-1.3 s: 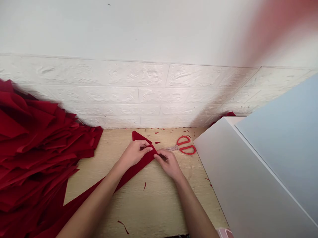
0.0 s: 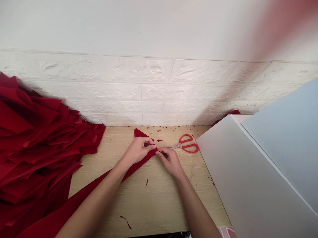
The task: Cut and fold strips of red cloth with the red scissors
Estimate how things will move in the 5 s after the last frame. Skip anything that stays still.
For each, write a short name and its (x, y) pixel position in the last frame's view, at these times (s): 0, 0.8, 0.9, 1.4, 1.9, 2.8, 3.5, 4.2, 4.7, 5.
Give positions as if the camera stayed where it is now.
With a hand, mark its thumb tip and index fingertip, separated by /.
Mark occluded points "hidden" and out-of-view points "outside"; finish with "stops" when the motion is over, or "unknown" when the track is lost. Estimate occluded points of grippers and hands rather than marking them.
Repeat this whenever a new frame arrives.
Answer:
long red cloth strip: (130, 171) (131, 170) (131, 170) (131, 170) (128, 174) (127, 184) (128, 189) (128, 190) (123, 200) (125, 201)
left hand: (156, 145)/(154, 149) (154, 144)/(155, 142) (154, 144)/(155, 141) (153, 144)/(154, 145) (152, 145)/(155, 146) (149, 150)/(151, 152) (155, 158)/(156, 155) (143, 152)/(150, 146) (145, 170)/(155, 158) (143, 168)/(156, 157)
right hand: (156, 152)/(155, 155) (156, 151)/(156, 154) (157, 151)/(156, 152) (157, 150)/(159, 149) (161, 151)/(161, 149) (159, 155)/(156, 153) (158, 158)/(158, 156) (159, 158)/(160, 160) (157, 159)/(159, 160) (156, 158)/(159, 160)

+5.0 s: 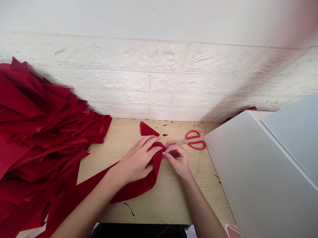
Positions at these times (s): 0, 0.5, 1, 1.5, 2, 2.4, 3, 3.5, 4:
long red cloth strip: (130, 190) (131, 190) (131, 190) (133, 190) (134, 190) (133, 189) (128, 184) (129, 186) (130, 187)
left hand: (149, 161)/(163, 151) (152, 152)/(162, 151) (158, 155)/(160, 150) (155, 152)/(154, 153) (156, 152)/(153, 155) (156, 151)/(156, 153) (143, 153)/(155, 141) (154, 144)/(157, 146) (154, 144)/(157, 145)

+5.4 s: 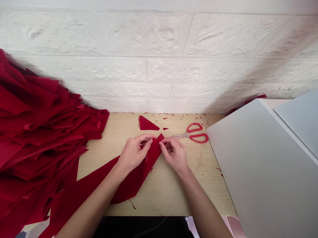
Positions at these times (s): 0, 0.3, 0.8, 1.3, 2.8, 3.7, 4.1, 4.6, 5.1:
long red cloth strip: (129, 184) (130, 185) (128, 189) (126, 196) (129, 186) (115, 193) (106, 207) (97, 221) (95, 226)
left hand: (152, 140)/(156, 138) (155, 142)/(157, 140) (152, 142)/(156, 140) (153, 154)/(160, 151) (147, 137)/(148, 138) (147, 139)/(146, 139) (144, 143)/(143, 143) (137, 145)/(139, 144) (137, 147)/(139, 146)
right hand: (162, 142)/(161, 145) (162, 142)/(161, 145) (162, 145)/(163, 145) (162, 151)/(161, 143) (161, 147)/(162, 152) (158, 151)/(165, 143) (157, 156)/(160, 148) (152, 156)/(155, 150) (153, 156)/(155, 150)

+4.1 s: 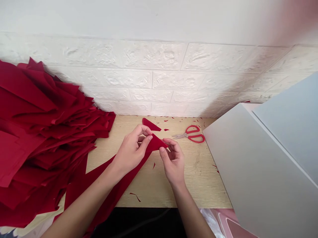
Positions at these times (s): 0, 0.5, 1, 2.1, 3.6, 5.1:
long red cloth strip: (122, 185) (115, 194) (114, 196) (119, 197) (130, 171) (129, 157)
left hand: (151, 136)/(150, 136) (146, 136)/(148, 136) (147, 138)/(148, 137) (149, 143)/(150, 138) (152, 156)/(154, 145) (95, 174)/(97, 170)
right hand: (161, 147)/(164, 141) (158, 146)/(160, 143) (158, 146)/(160, 142) (158, 148)/(156, 147) (183, 125)/(181, 128) (175, 131)/(174, 134)

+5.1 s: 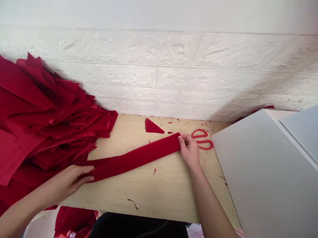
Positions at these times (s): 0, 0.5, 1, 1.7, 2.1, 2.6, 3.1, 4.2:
long red cloth strip: (128, 161) (125, 163) (138, 158) (129, 161) (119, 164) (119, 164) (118, 166) (114, 166)
left hand: (92, 177)/(96, 172) (86, 169)/(82, 173) (136, 154)/(136, 148) (172, 139)/(171, 145) (172, 140)/(174, 142) (170, 138)/(171, 141) (169, 133)/(171, 139) (169, 135)/(170, 140)

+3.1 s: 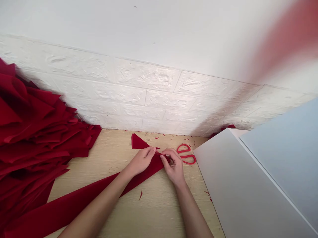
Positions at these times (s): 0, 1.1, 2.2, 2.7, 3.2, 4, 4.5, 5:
long red cloth strip: (97, 192) (91, 193) stops
left hand: (156, 149)/(158, 155) (156, 151)/(157, 156) (154, 151)/(155, 154) (159, 152)/(158, 153) (158, 152)/(160, 148) (158, 152)/(162, 153) (159, 151)/(161, 154) (158, 151)/(160, 155)

